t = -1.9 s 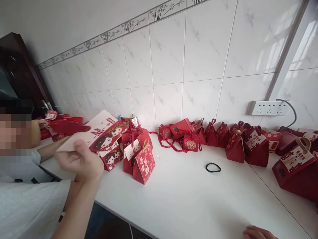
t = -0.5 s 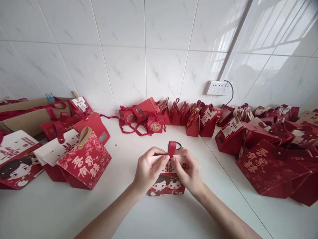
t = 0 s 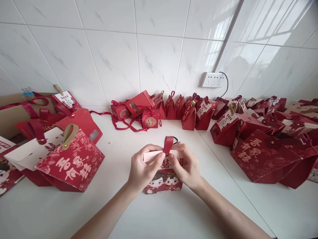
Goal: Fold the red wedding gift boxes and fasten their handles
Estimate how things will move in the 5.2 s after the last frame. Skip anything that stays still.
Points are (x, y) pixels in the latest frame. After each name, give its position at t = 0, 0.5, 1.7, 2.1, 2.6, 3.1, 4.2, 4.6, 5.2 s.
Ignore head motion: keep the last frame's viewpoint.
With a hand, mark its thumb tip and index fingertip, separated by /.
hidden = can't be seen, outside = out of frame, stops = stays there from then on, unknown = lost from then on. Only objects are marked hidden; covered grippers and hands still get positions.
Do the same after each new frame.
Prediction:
red and cream gift box with cartoon couple: (163, 174) (164, 173) (164, 175) (164, 173) (164, 176) (164, 173) (159, 162) (166, 135) (179, 148)
left hand: (163, 152)/(163, 153) (164, 154)/(163, 152) (165, 153)/(165, 155) (165, 154)/(163, 159) (165, 154)/(163, 154) (165, 153)/(163, 157) (155, 147)/(153, 151) (146, 140)/(141, 131) (165, 161)/(155, 136)
right hand: (171, 153)/(168, 153) (171, 152)/(170, 154) (171, 152)/(171, 155) (170, 153)/(170, 155) (170, 156)/(170, 151) (171, 153)/(172, 156) (172, 160)/(171, 136) (177, 140)/(172, 138) (177, 148)/(172, 140)

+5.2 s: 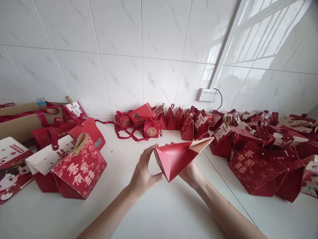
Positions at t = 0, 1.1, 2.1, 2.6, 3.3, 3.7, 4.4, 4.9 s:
red and cream gift box with cartoon couple: (178, 157) (166, 153) (170, 146) (170, 150) (172, 147) (172, 145) (167, 142) (181, 160)
left hand: (165, 169)/(157, 145) (150, 146)/(162, 154) (159, 160)/(153, 148) (151, 148)/(154, 159) (166, 170)/(165, 166) (165, 164)/(159, 149) (157, 152)/(157, 148) (168, 176)/(158, 150)
right hand: (176, 156)/(172, 148) (177, 152)/(176, 160) (180, 155)/(176, 155) (177, 157)/(177, 164) (189, 151)/(181, 144) (190, 152)/(180, 148) (181, 154)/(173, 150) (186, 156)/(176, 145)

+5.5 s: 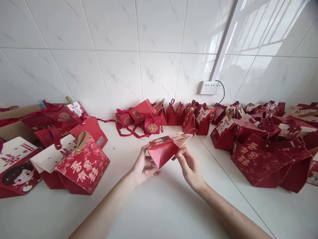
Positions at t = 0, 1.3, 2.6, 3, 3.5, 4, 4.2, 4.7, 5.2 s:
red and cream gift box with cartoon couple: (166, 149) (169, 148) (178, 149) (174, 152) (169, 154) (179, 147) stops
left hand: (150, 142)/(160, 160) (156, 149)/(159, 146) (171, 170)/(159, 147) unknown
right hand: (178, 153)/(177, 161) (182, 143)/(175, 147) unknown

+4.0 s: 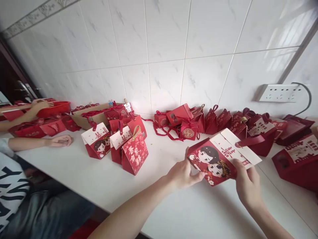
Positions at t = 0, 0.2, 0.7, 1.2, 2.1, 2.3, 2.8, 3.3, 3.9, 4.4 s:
left hand: (207, 176)/(196, 151) (206, 174)/(201, 152) (205, 174)/(190, 139) (206, 176)/(190, 139) (207, 178)/(190, 139) (207, 178)/(190, 139) (206, 178)/(190, 140) (208, 180)/(190, 140) (210, 182)/(195, 145) (210, 182)/(192, 142)
right hand: (232, 158)/(230, 158) (233, 159)/(229, 157) (238, 161)/(228, 158) (238, 161)/(230, 158) (237, 162)/(233, 161) (237, 162)/(234, 164) (235, 162)/(230, 162) (234, 164)/(236, 166) (235, 166)/(234, 163) (235, 165)/(235, 161)

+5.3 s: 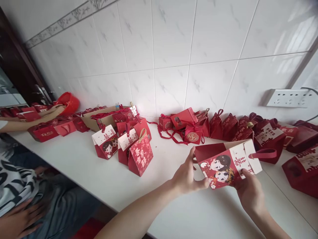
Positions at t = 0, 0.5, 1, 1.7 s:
red and cream gift box with cartoon couple: (226, 163) (223, 163) (240, 185) (242, 179)
left hand: (212, 184)/(193, 145) (210, 181)/(191, 144) (213, 189)/(207, 157) (216, 169)/(220, 173)
right hand: (238, 167)/(235, 167) (242, 165)/(233, 162) (252, 180)/(244, 169) (269, 187)/(267, 209)

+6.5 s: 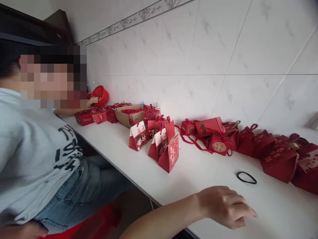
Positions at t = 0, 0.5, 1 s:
left hand: (242, 216)/(248, 217) (136, 146)/(125, 139) (138, 145)/(132, 141)

